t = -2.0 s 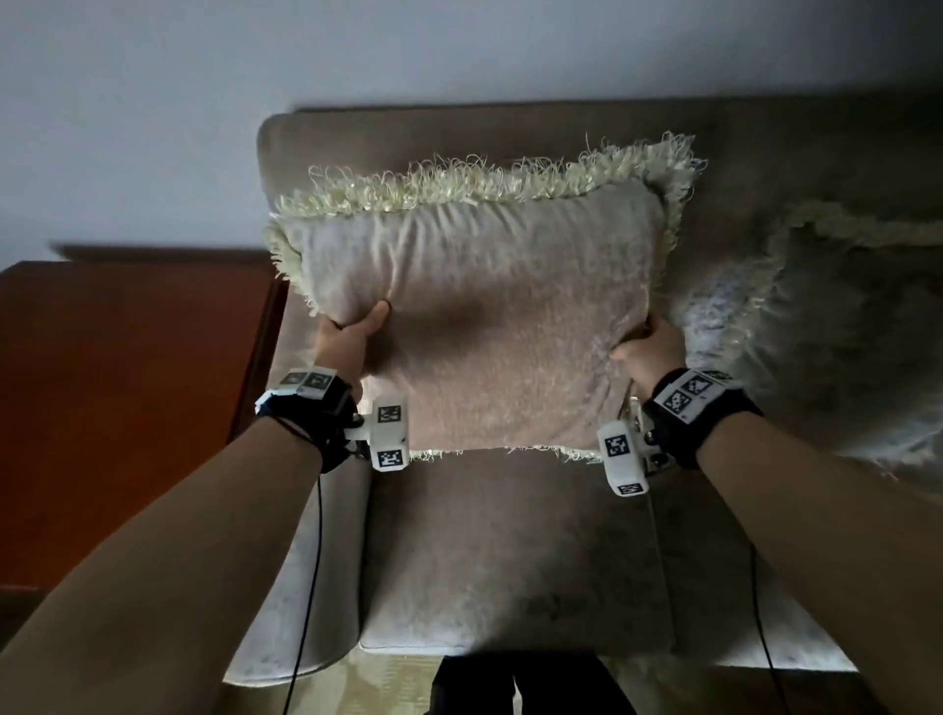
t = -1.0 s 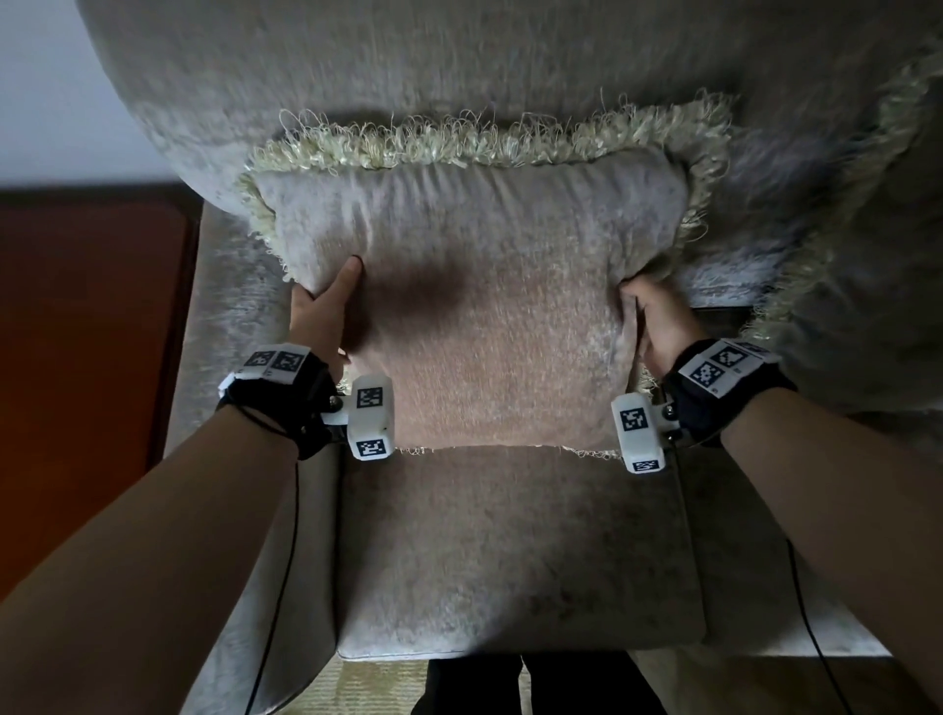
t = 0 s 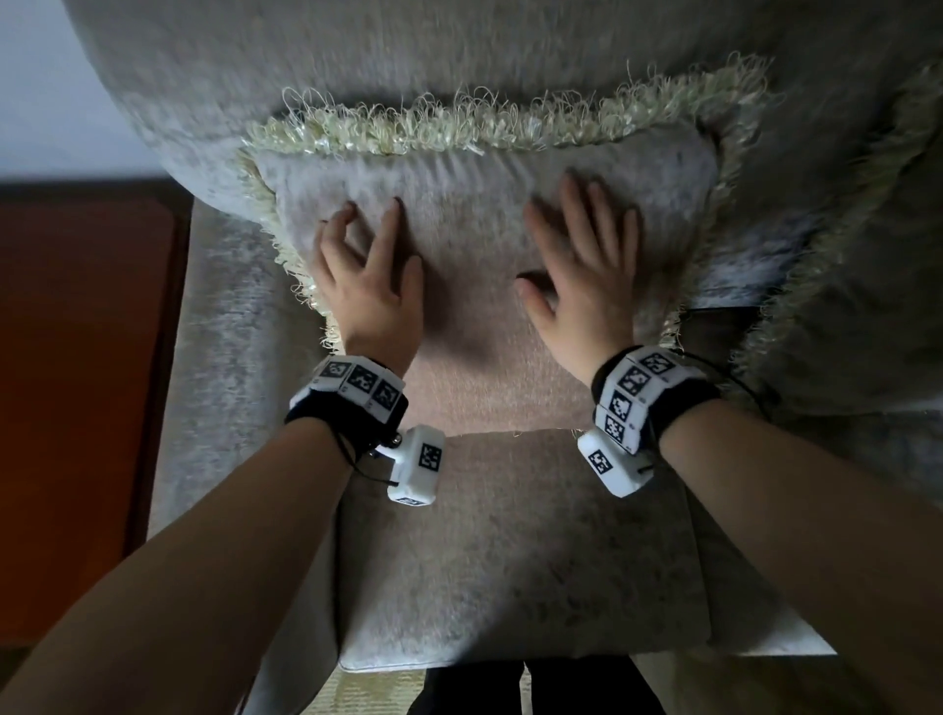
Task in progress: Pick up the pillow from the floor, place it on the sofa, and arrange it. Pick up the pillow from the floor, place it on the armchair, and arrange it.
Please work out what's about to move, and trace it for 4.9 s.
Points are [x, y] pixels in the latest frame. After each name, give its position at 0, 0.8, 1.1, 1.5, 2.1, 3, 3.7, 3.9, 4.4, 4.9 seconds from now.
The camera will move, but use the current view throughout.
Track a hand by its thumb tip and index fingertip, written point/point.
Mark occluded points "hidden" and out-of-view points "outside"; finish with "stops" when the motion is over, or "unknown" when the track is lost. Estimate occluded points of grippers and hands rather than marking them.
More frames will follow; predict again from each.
fringed taupe velvet pillow: [486, 268] [498, 266] [494, 259] [488, 263] [490, 254] [525, 294] [525, 294] [525, 294] [525, 294] hidden
left hand: [410, 260]/[392, 206] [346, 299]/[297, 267] [450, 380]/[410, 336] [407, 426]/[407, 424] [413, 438]/[419, 420] [366, 413]/[353, 394] unknown
right hand: [524, 282]/[534, 211] [658, 284]/[711, 250] [547, 396]/[551, 334] [595, 442]/[594, 453] [592, 438]/[588, 407] [532, 398]/[541, 410] unknown

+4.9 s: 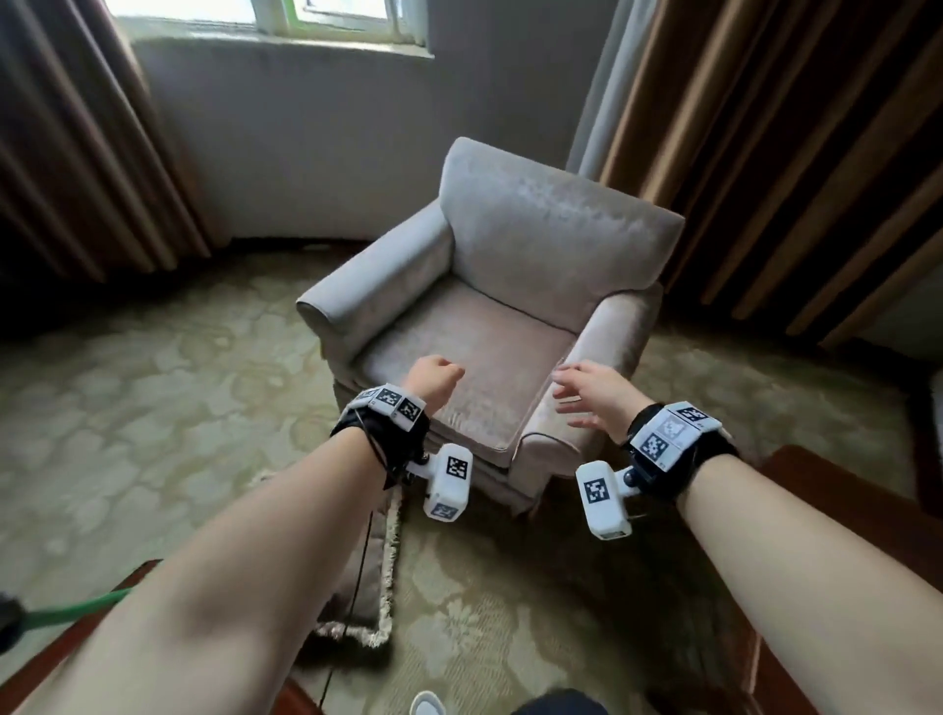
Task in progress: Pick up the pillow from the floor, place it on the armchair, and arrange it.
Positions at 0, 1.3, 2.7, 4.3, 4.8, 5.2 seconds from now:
fringed taupe velvet pillow: [354, 568] [354, 568] [316, 532] [299, 364] [376, 252] [454, 216]
left hand: [469, 373]/[464, 388] [256, 514]/[259, 519] [280, 530]/[249, 546] [212, 356]/[174, 373] [303, 221]/[267, 228] [392, 183]/[374, 187]
right hand: [551, 374]/[549, 372] [330, 436]/[329, 435] [338, 518]/[372, 530] [360, 346]/[372, 349] [433, 239]/[435, 243] unknown

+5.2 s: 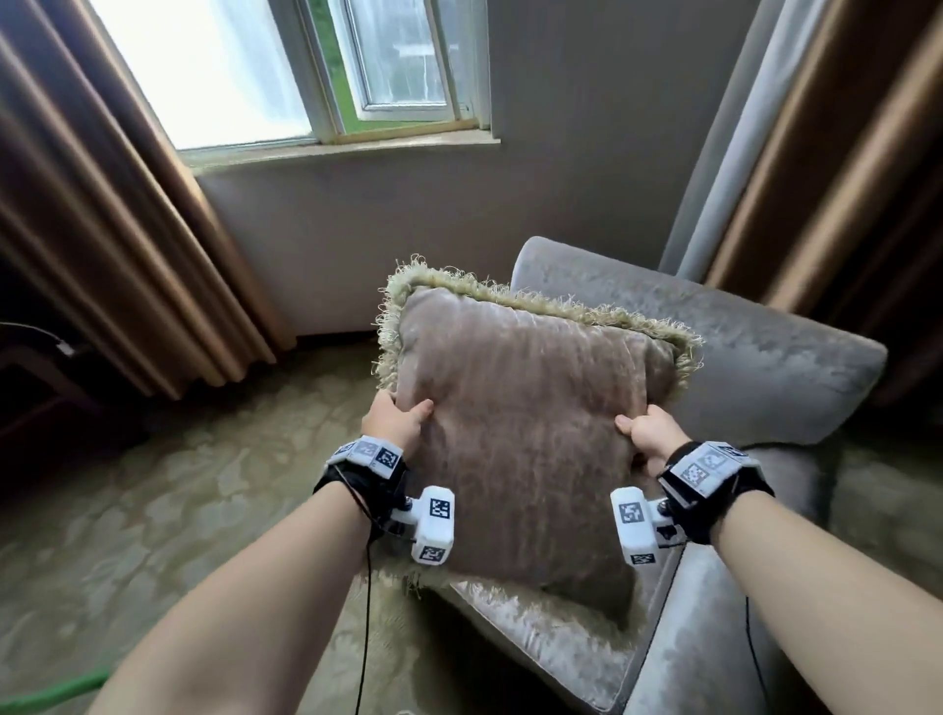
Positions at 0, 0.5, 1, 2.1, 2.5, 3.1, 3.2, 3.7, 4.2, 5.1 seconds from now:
fringed taupe velvet pillow: [523, 439] [580, 398] [592, 377] [591, 411] [594, 403] stops
left hand: [429, 401]/[405, 401] [505, 354]/[493, 355] [526, 353]/[519, 351] [528, 397]/[524, 400] [553, 358]/[538, 354] [550, 348]/[544, 341] [568, 343]/[568, 329] [569, 362]/[570, 343] [553, 409]/[554, 418] [510, 410]/[504, 414]

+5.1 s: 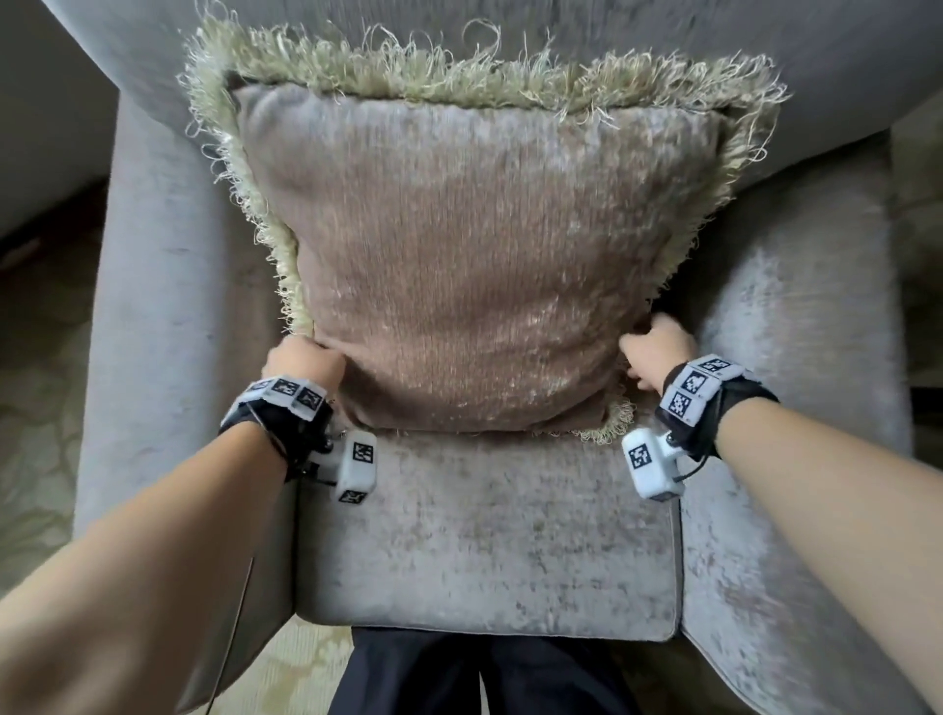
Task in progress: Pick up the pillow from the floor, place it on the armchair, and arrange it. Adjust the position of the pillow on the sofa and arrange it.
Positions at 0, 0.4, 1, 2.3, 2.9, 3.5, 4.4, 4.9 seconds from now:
fringed taupe velvet pillow: [479, 254] [487, 254] [474, 268] [356, 361] [356, 361] hidden hidden hidden
left hand: [324, 351]/[318, 356] [349, 306]/[350, 295] [323, 344]/[338, 320] [370, 304]/[347, 258] unknown
right hand: [620, 342]/[626, 341] [624, 311]/[625, 284] [649, 287]/[648, 264] [626, 320]/[671, 285] unknown

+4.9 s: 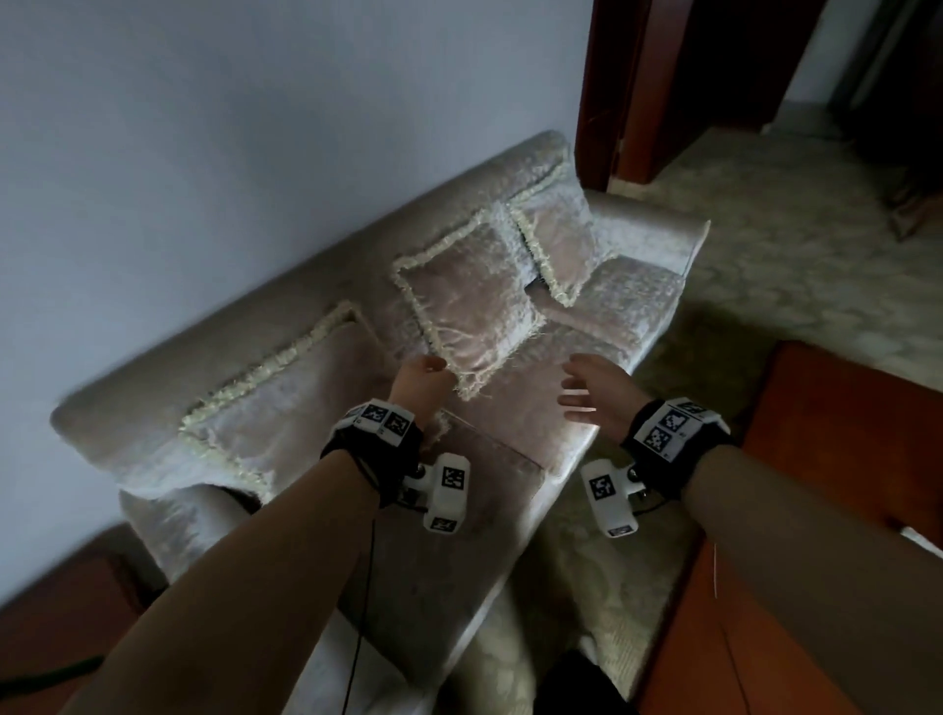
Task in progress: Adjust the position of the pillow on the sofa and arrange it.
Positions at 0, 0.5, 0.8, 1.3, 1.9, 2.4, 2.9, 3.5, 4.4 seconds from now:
fringed taupe velvet pillow: [563, 230] [563, 230] [563, 230] [563, 230] [563, 230] [563, 230] [563, 230] [562, 219] [565, 208]
left hand: [459, 380]/[455, 375] [561, 265]/[550, 268] [570, 235]/[562, 239] [571, 178]/[568, 183] [575, 183]/[565, 186] [573, 196]/[560, 196] [561, 202]/[545, 194] [552, 207]/[539, 203] [545, 210]/[539, 214]
right hand: [558, 366]/[561, 360] [627, 256]/[630, 254] [636, 224]/[636, 224] [634, 170]/[635, 173] [618, 170]/[616, 174] [616, 189]/[614, 195] [604, 215]/[604, 218] [590, 231]/[591, 233] [593, 216]/[594, 212]

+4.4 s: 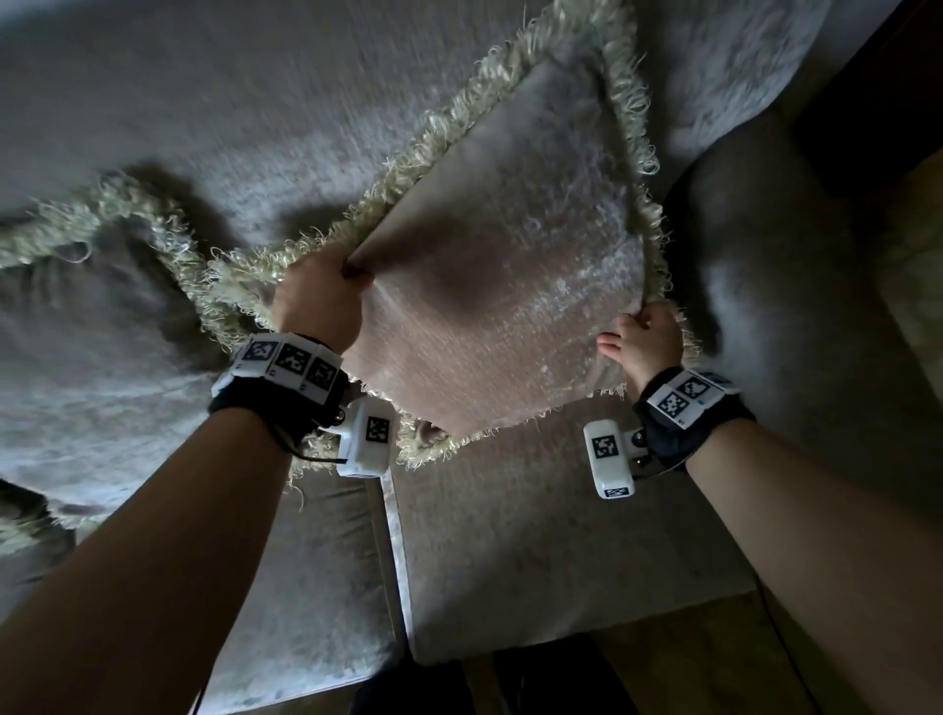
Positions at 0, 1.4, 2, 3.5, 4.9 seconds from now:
fringed taupe velvet pillow: [494, 273] [518, 229] [508, 230] [339, 306] [339, 306]
left hand: [366, 271]/[354, 267] [372, 305]/[365, 302] [368, 298]/[360, 275] outside outside
right hand: [623, 316]/[623, 317] [679, 241]/[673, 239] [651, 233]/[646, 229] [205, 407]/[251, 368] [240, 395]/[234, 403]

